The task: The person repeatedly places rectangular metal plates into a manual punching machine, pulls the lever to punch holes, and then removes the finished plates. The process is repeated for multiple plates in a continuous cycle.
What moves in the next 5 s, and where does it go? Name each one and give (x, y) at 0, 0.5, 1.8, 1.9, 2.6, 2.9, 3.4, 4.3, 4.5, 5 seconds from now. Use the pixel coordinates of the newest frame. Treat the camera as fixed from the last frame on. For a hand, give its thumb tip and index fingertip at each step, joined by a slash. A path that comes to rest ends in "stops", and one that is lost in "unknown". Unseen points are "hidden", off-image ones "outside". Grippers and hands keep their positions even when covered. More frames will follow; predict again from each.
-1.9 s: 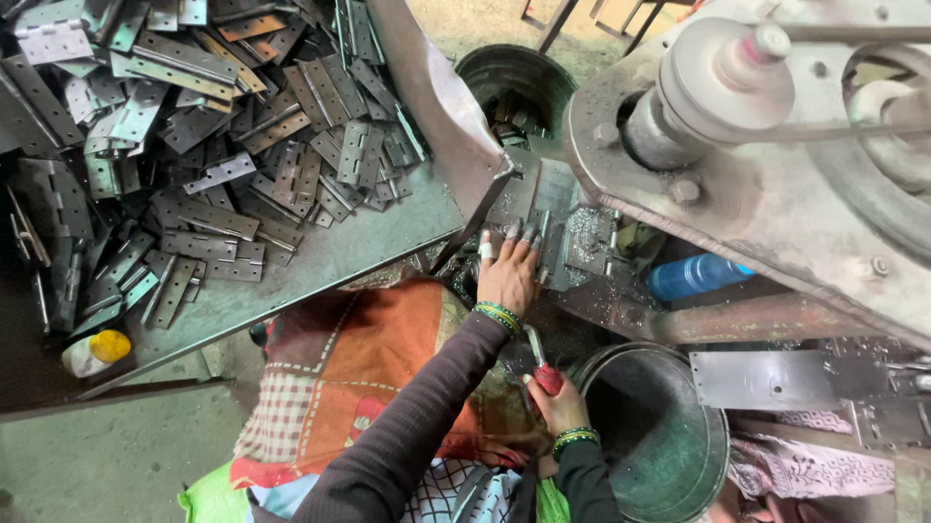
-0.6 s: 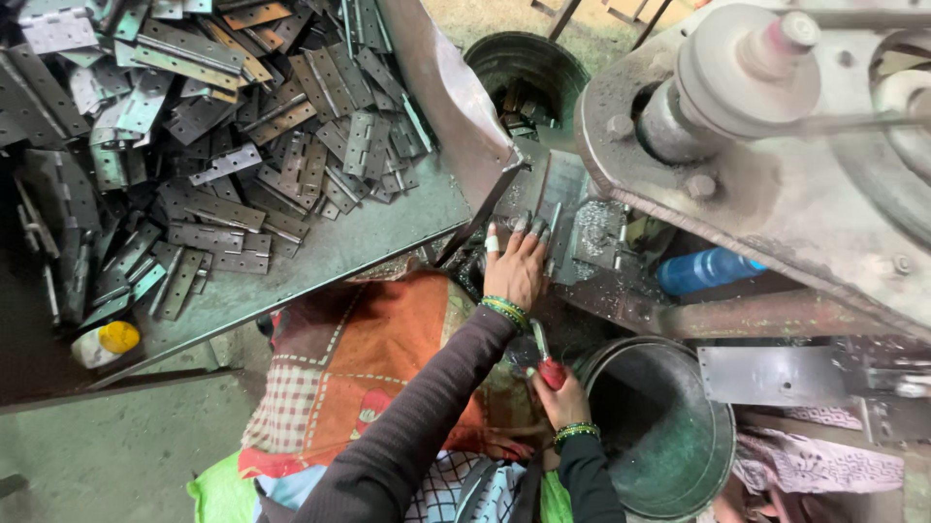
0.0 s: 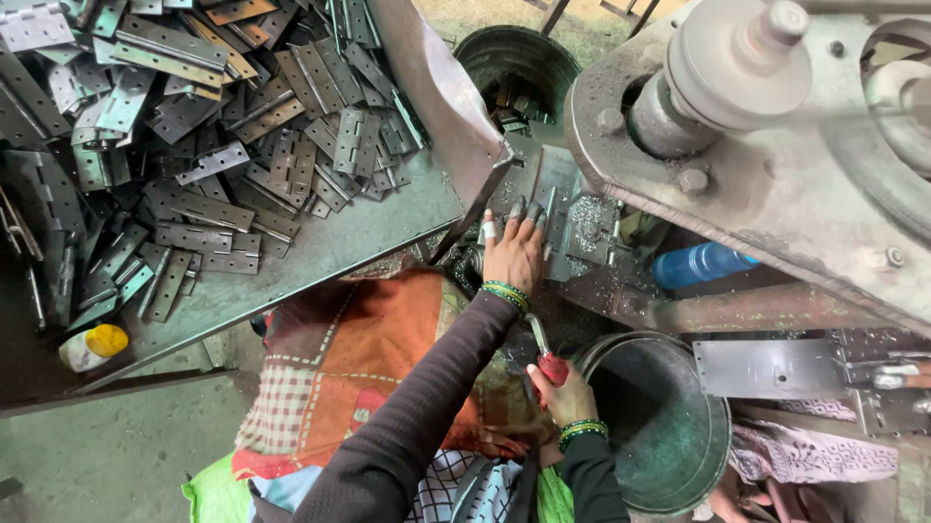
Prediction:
right hand: (528, 368)/(546, 368) (537, 364)/(558, 367) (545, 363)/(564, 376) (539, 363)/(564, 366) (539, 367)/(553, 370) (537, 363)/(550, 364) (530, 366)/(552, 364) (544, 363)/(566, 368) (535, 368)/(551, 380) (543, 362)/(569, 365)

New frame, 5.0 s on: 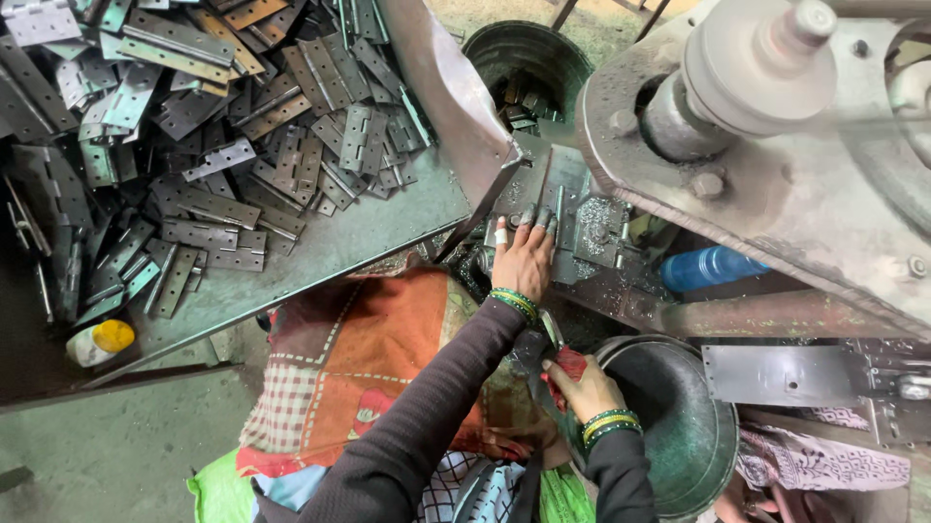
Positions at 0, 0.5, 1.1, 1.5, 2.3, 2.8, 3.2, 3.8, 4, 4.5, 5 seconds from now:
metal lever with red handle: (566, 359) (561, 362) (555, 364) (557, 363) (551, 369) (547, 369) (561, 361) (569, 352) stops
steel hinge plate with holes: (557, 215) (557, 213) (558, 213) (560, 203) (560, 199) (559, 184) (560, 187) (560, 200) (554, 238) (563, 252) (553, 240)
left hand: (544, 255)/(548, 234) (545, 256)/(549, 238) (544, 251)/(547, 228) (546, 232)/(550, 213) (541, 233)/(549, 212) (552, 216)/(552, 197) (570, 243)/(548, 204) (571, 251)/(548, 203) (558, 295)/(542, 241) (567, 275)/(571, 246) (554, 281)/(552, 243)
right hand: (548, 364)/(574, 366) (541, 368)/(557, 371) (536, 370)/(546, 376) (542, 366)/(562, 368) (530, 368)/(548, 360) (530, 373)/(546, 367) (544, 370)/(565, 372) (552, 360)/(571, 366) (551, 358)/(575, 367) (550, 362)/(565, 367) (550, 364)/(567, 370)

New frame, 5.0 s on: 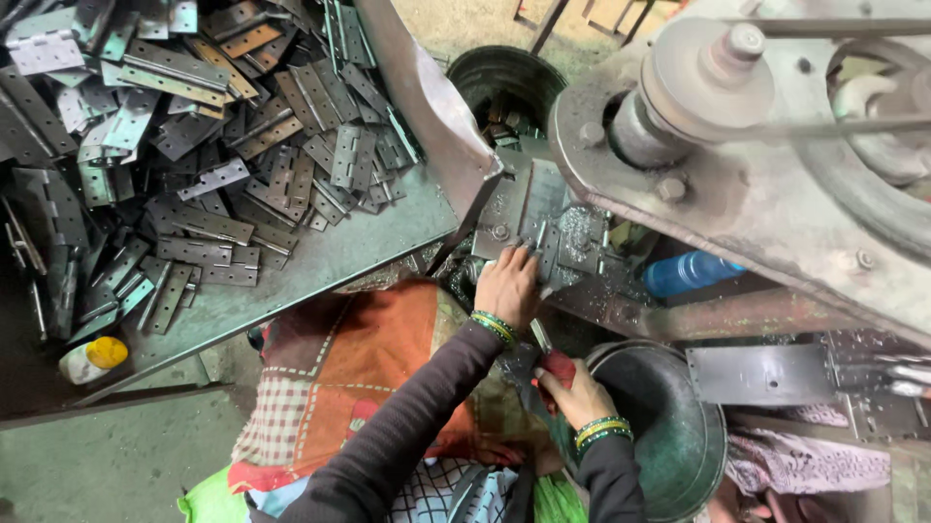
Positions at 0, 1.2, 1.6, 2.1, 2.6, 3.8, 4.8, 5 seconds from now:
metal lever with red handle: (554, 362) (545, 375) (558, 361) (543, 374) stops
steel hinge plate with holes: (538, 250) (538, 244) (539, 241) (539, 239) (541, 226) (543, 216) stops
left hand: (541, 289)/(537, 253) (532, 265)/(532, 237) (538, 269)/(531, 239) (526, 271)/(532, 243) (527, 257)/(533, 243) (529, 252)/(531, 229) stops
right hand: (540, 371)/(558, 378) (529, 378)/(550, 371) (547, 372)/(568, 375) (526, 379)/(543, 371) (527, 378)/(543, 372) (538, 379)/(556, 379) (525, 377)/(538, 373) (526, 377)/(539, 396)

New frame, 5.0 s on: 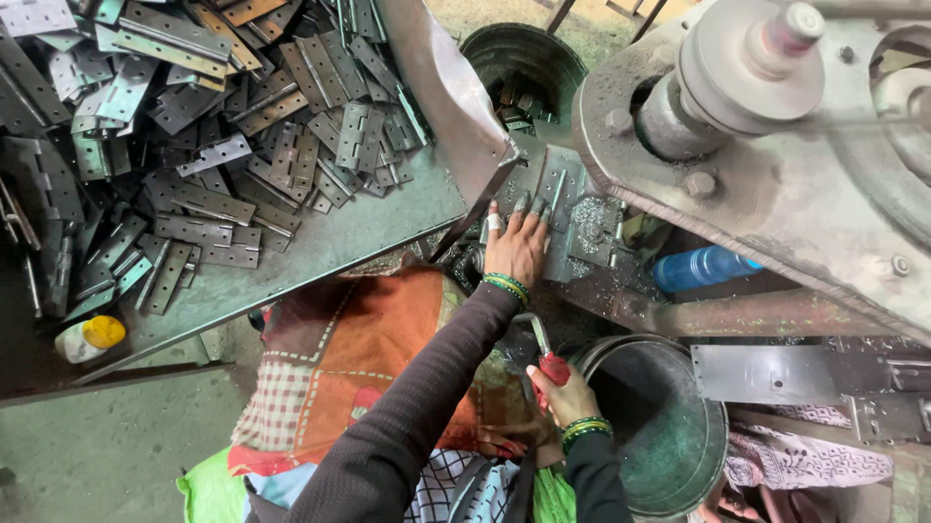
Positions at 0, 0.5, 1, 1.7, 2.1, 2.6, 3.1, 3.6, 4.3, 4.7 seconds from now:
metal lever with red handle: (550, 363) (548, 367) (543, 368) (557, 360) (547, 344) (548, 348) (546, 346) (546, 352) (550, 361) (541, 367)
steel hinge plate with holes: (359, 138) (359, 138) (359, 138) (359, 138) (359, 138) (366, 137) (357, 198) (475, 237) (536, 252) (543, 239)
left hand: (537, 240)/(542, 216) (545, 228)/(545, 210) (546, 227)/(546, 205) (538, 246)/(542, 222) (386, 209)/(379, 180) (361, 176)/(333, 146) (348, 204)/(324, 196) (468, 252)/(486, 238) (538, 293)/(531, 253) (541, 265)/(541, 231)
right hand: (529, 368)/(541, 388) (527, 366)/(546, 361) (523, 371)/(539, 369) (534, 363)/(557, 365) (535, 365)/(553, 375) (536, 369)/(556, 373) (532, 367)/(552, 371) (532, 368)/(556, 366) (529, 368)/(540, 385) (526, 370)/(541, 365)

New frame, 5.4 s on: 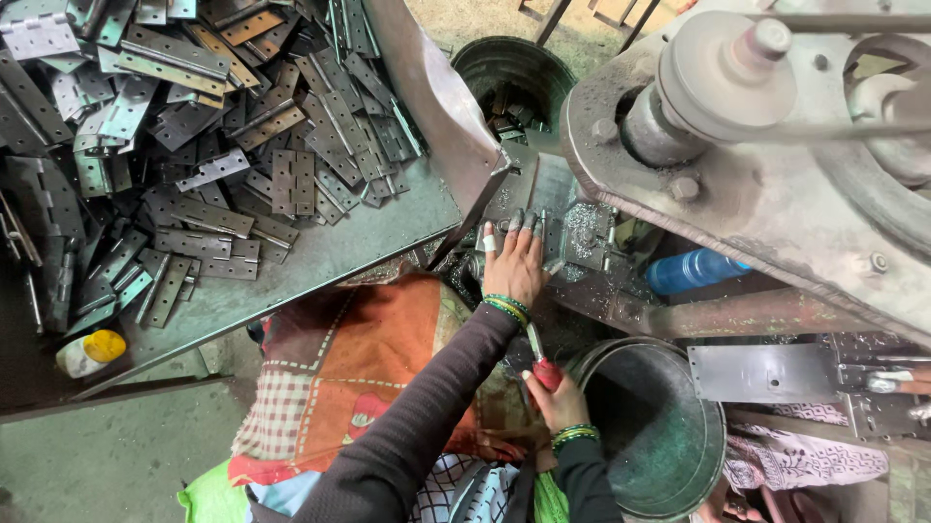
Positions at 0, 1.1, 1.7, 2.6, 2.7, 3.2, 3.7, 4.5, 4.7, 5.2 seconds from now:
left hand: (547, 269)/(535, 234) (536, 273)/(534, 238) (535, 277)/(535, 243) (531, 276)/(532, 248) (529, 275)/(531, 245) (523, 275)/(529, 248) (527, 274)/(531, 244) (530, 265)/(533, 243) stops
right hand: (527, 373)/(544, 371) (542, 368)/(563, 380) (535, 369)/(564, 368) (528, 373)/(544, 369) (523, 372)/(540, 367) (534, 370)/(560, 372) (536, 370)/(559, 371) (538, 372)/(559, 376) (525, 378)/(541, 382) (528, 380)/(541, 386)

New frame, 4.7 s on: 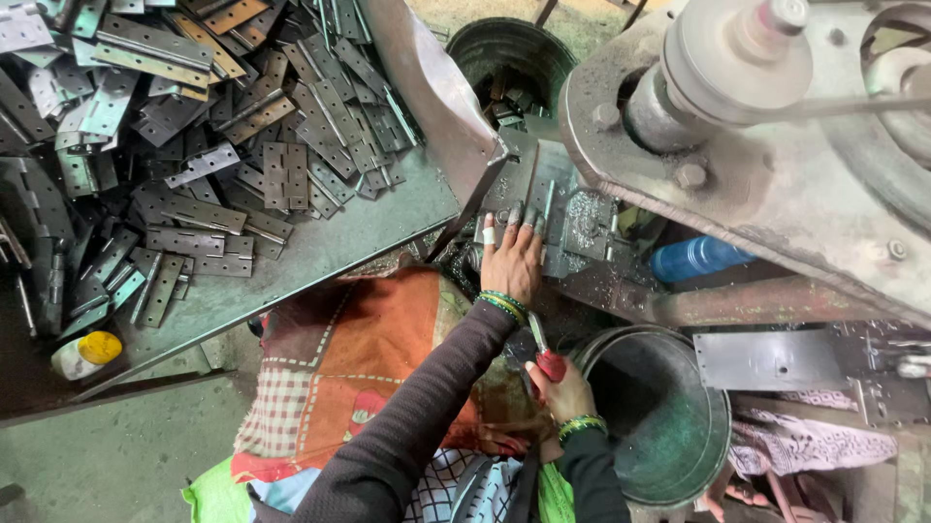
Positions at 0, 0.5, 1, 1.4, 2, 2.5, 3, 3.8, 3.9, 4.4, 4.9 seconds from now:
steel hinge plate with holes: (545, 211) (546, 211) (546, 204) (548, 198) (548, 199) (546, 197) (548, 196) (547, 196) (547, 196) (551, 184) (553, 185)
left hand: (534, 253)/(535, 229) (533, 256)/(534, 234) (531, 247)/(535, 222) (534, 243)/(535, 220) (533, 249)/(535, 221) (529, 247)/(533, 218) (534, 245)/(536, 218) (529, 250)/(534, 219) (532, 251)/(535, 220) (539, 232)/(539, 211) (537, 237)/(540, 208)
right hand: (528, 368)/(545, 372) (532, 369)/(545, 375) (542, 362)/(566, 363) (528, 366)/(545, 363) (526, 367)/(546, 361) (534, 367)/(554, 364) (540, 367)/(561, 373) (532, 366)/(542, 376) (524, 366)/(541, 362) (540, 368)/(551, 373) (542, 365)/(551, 377)

